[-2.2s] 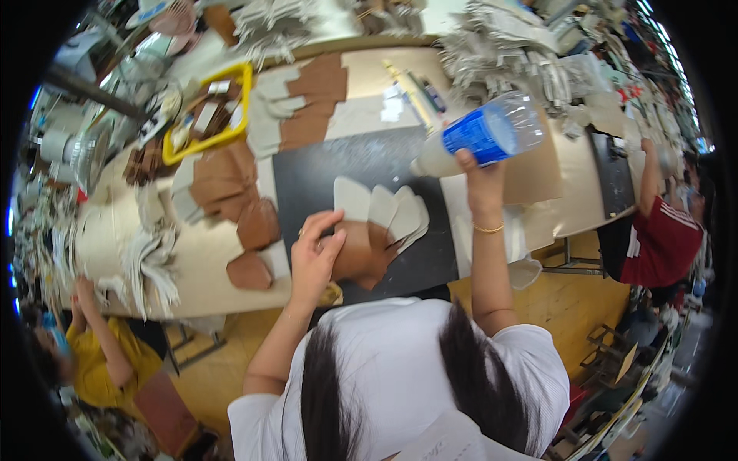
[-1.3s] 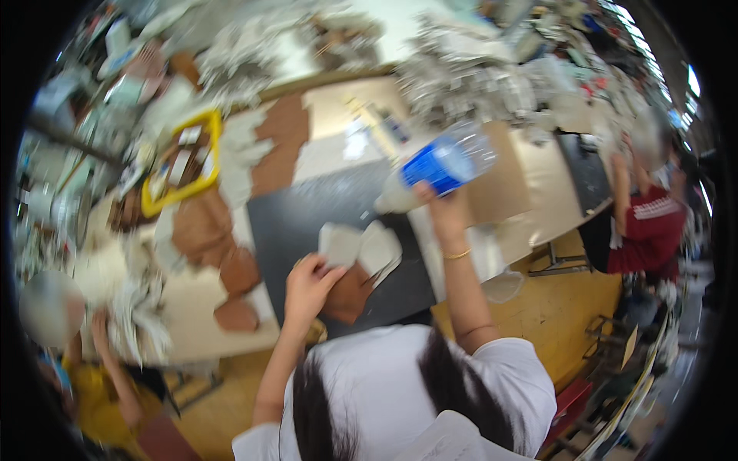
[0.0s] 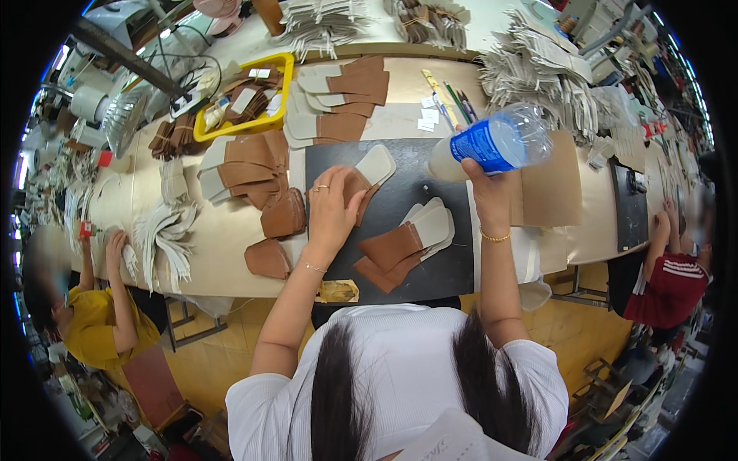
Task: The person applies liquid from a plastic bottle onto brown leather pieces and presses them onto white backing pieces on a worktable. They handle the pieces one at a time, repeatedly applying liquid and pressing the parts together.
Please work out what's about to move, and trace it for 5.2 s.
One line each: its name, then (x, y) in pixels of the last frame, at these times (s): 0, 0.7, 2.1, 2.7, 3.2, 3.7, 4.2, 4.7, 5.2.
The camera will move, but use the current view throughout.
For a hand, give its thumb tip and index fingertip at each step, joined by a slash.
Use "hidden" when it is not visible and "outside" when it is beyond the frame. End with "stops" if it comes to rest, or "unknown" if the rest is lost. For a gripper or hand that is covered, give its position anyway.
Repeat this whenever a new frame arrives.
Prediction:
clear plastic bottle with blue label: (487, 144) (430, 127) (465, 126) (497, 137) (404, 154) (384, 152) (371, 136) (467, 119) (486, 132)
brown and white leather piece: (359, 179) (364, 184) (364, 182) (236, 160) stops
brown and white leather piece: hidden hidden hidden (364, 190) (364, 190) (364, 190) (364, 190) (370, 189) (259, 150)
left hand: (365, 195)/(349, 164) (378, 215)/(363, 187) (375, 188)/(368, 174) (235, 162)/(235, 165) (355, 191)/(345, 180) (372, 199)/(359, 179) (373, 198)/(360, 178) (371, 187)/(367, 178) (242, 166)/(237, 162)
right hand: (459, 156)/(472, 134) (401, 159)/(415, 126) (445, 136)/(456, 112) (474, 144)/(492, 126) (385, 185)/(397, 147) (372, 179)/(382, 150) (363, 162)/(376, 129) (440, 132)/(456, 113) (467, 138)/(480, 120)

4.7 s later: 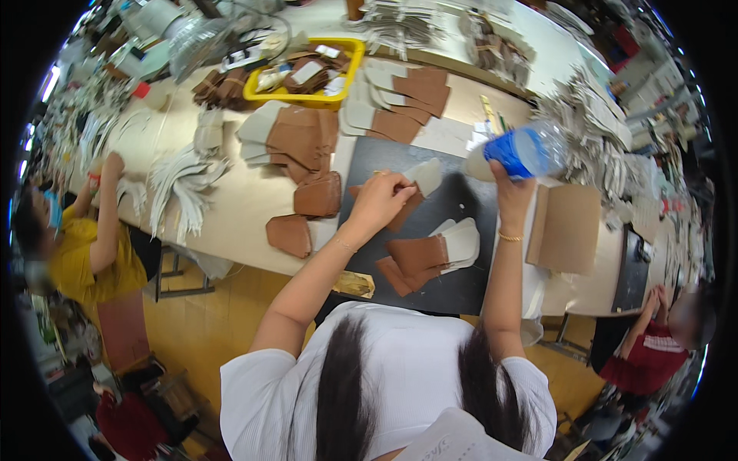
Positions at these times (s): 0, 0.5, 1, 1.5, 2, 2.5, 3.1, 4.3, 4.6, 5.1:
clear plastic bottle with blue label: (515, 153) (528, 170) (437, 116) (344, 109) (279, 143) (314, 100) (399, 91) (535, 160) (479, 173) (487, 159)
brown and white leather piece: (285, 129) (285, 129) (270, 130) (277, 135) (274, 133) (271, 131) hidden (282, 136) stops
brown and white leather piece: (406, 194) (309, 125) (302, 120) (302, 120) hidden hidden (310, 122) (415, 193) stops
left hand: (409, 192)/(406, 182) (289, 136)/(284, 130) (266, 136)/(256, 129) (282, 140)/(274, 133) (282, 147)/(273, 139) (283, 137)/(268, 127) (297, 108)/(285, 106) (431, 198)/(427, 184) (412, 214)/(418, 191) (416, 215)/(415, 187)
right hand: (489, 158)/(506, 145) (511, 170)/(525, 158) (431, 132)/(422, 109) (335, 109)/(331, 113) (267, 151)/(281, 113) (306, 93)/(307, 101) (400, 83)/(385, 89) (535, 167)/(523, 142) (452, 189)/(471, 165) (451, 178)/(470, 159)

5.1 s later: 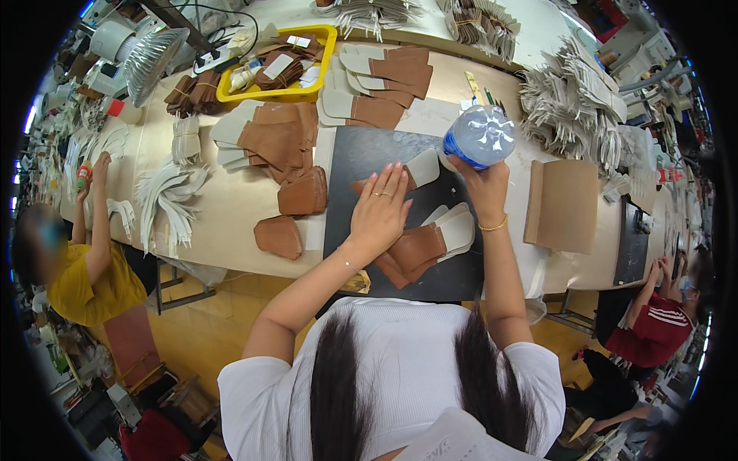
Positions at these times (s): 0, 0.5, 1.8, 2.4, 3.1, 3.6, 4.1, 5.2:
clear plastic bottle with blue label: (476, 139) (455, 130) (535, 167) (553, 183) (553, 186) (514, 173) (457, 160) (487, 106)
brown and white leather piece: (402, 176) (402, 176) (268, 119) stops
brown and white leather piece: hidden hidden hidden hidden (433, 236) (396, 169) stops
right hand: (439, 163)/(458, 140) (421, 153)/(445, 131) (519, 170)/(536, 152) (530, 186)/(554, 164) (534, 190)/(552, 171) (482, 181)/(500, 160) (431, 172)/(447, 147) (452, 122)/(482, 104)

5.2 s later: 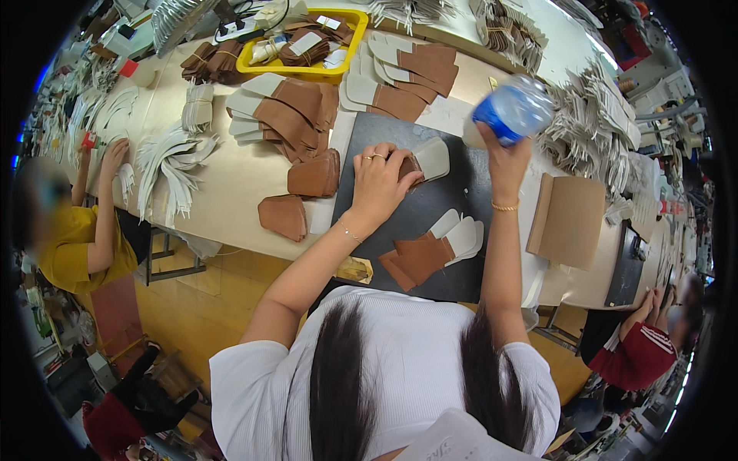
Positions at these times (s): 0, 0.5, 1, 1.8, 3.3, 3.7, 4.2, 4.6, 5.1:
clear plastic bottle with blue label: (509, 113) (536, 156) (539, 165) (545, 168) (440, 153) (433, 131) (455, 151) (547, 165) (549, 175)
brown and white leather piece: (412, 166) (410, 174) (415, 173) (274, 112) (269, 116) (269, 116) (269, 116) (269, 116) hidden
brown and white leather piece: hidden hidden hidden (412, 181) (412, 181) (412, 181) (412, 181) (419, 178) (304, 99)
left hand: (415, 174)/(408, 155) (408, 166)/(398, 155) (413, 180)/(404, 171) (273, 108)/(273, 130) (407, 183)/(406, 166) (408, 181)/(410, 163) (411, 179)/(414, 165) (414, 175)/(417, 165) (294, 101)/(292, 95)
right hand: (474, 124)/(503, 110) (510, 156)/(538, 145) (513, 166)/(539, 154) (525, 167)/(540, 156) (424, 175)/(450, 148) (410, 159)/(444, 119) (429, 173)/(459, 146) (520, 161)/(550, 156) (523, 173)/(548, 164)

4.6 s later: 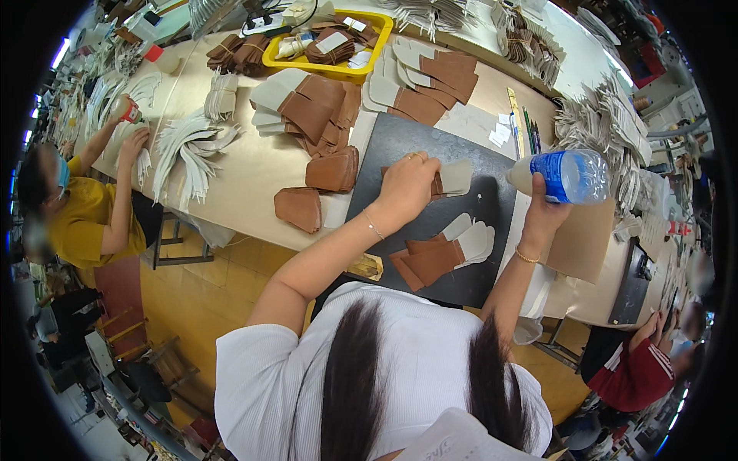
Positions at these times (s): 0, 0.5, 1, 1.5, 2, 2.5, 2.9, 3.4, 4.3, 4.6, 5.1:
clear plastic bottle with blue label: (560, 176) (562, 186) (558, 186) (472, 172) (488, 147) (492, 134) (558, 177) (559, 181) (471, 163) (510, 143) (503, 141)
brown and white leather piece: (436, 181) (330, 95) (306, 95) stops
brown and white leather piece: hidden (436, 185) (436, 185) (436, 185) (436, 185) (436, 185) (432, 177) (291, 111) (296, 116) stops
left hand: (431, 177)/(434, 168) (320, 96)/(317, 90) (310, 95)/(291, 92) (427, 192)/(427, 162) (430, 191)/(427, 164) (431, 190)/(431, 166) (434, 195)/(432, 184) (301, 110)/(290, 107) (405, 179)/(401, 160) (433, 216)/(432, 187) (434, 217)/(432, 188)
right hand: (534, 171)/(563, 167) (537, 182)/(561, 176) (530, 186)/(557, 177) (445, 189)/(475, 158) (460, 164)/(489, 143) (462, 149)/(493, 131) (538, 173)/(559, 167) (539, 179)/(558, 171) (441, 182)/(466, 157) (483, 154)/(509, 141) (468, 153)/(491, 136)

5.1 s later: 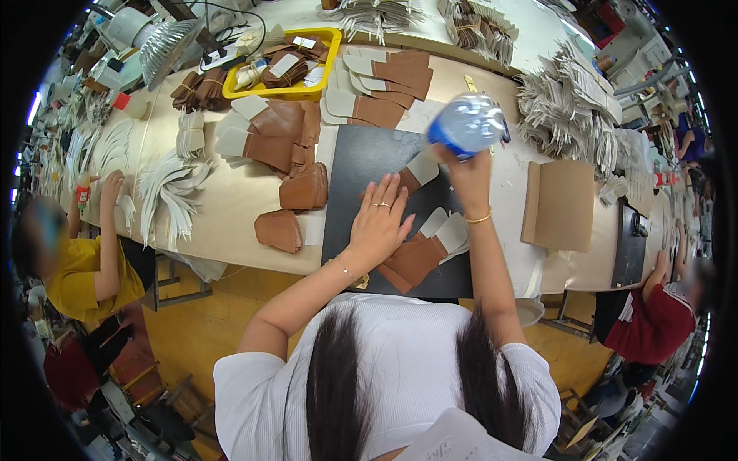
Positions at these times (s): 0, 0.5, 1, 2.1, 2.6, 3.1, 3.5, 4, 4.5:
clear plastic bottle with blue label: (465, 129) (506, 124) (523, 155) (537, 173) (447, 196) (455, 171) (433, 171) (523, 156) (505, 148)
stack of brown and white leather pieces: (426, 251) (426, 251) (426, 251) (425, 203) (399, 194) stops
brown and white leather piece: (408, 179) (408, 178) (380, 168) (254, 127) stops
brown and white leather piece: hidden hidden hidden (432, 204) (403, 196) (403, 196) (403, 196) (403, 196) (416, 200)
left hand: (411, 217)/(404, 188) (410, 198)/(400, 171) (389, 173)/(385, 161) (409, 223)/(421, 197) (404, 234)/(407, 205) (408, 233)/(411, 205) (407, 234)/(413, 209) (413, 211)/(408, 187) (418, 205)/(415, 186)
right hand: (431, 148)/(453, 126) (474, 130)/(502, 118) (505, 154)/(524, 145) (510, 175)/(532, 159) (431, 198)/(449, 164) (429, 189)/(447, 166) (414, 193)/(431, 164) (489, 162)/(515, 148) (469, 158)/(494, 145)

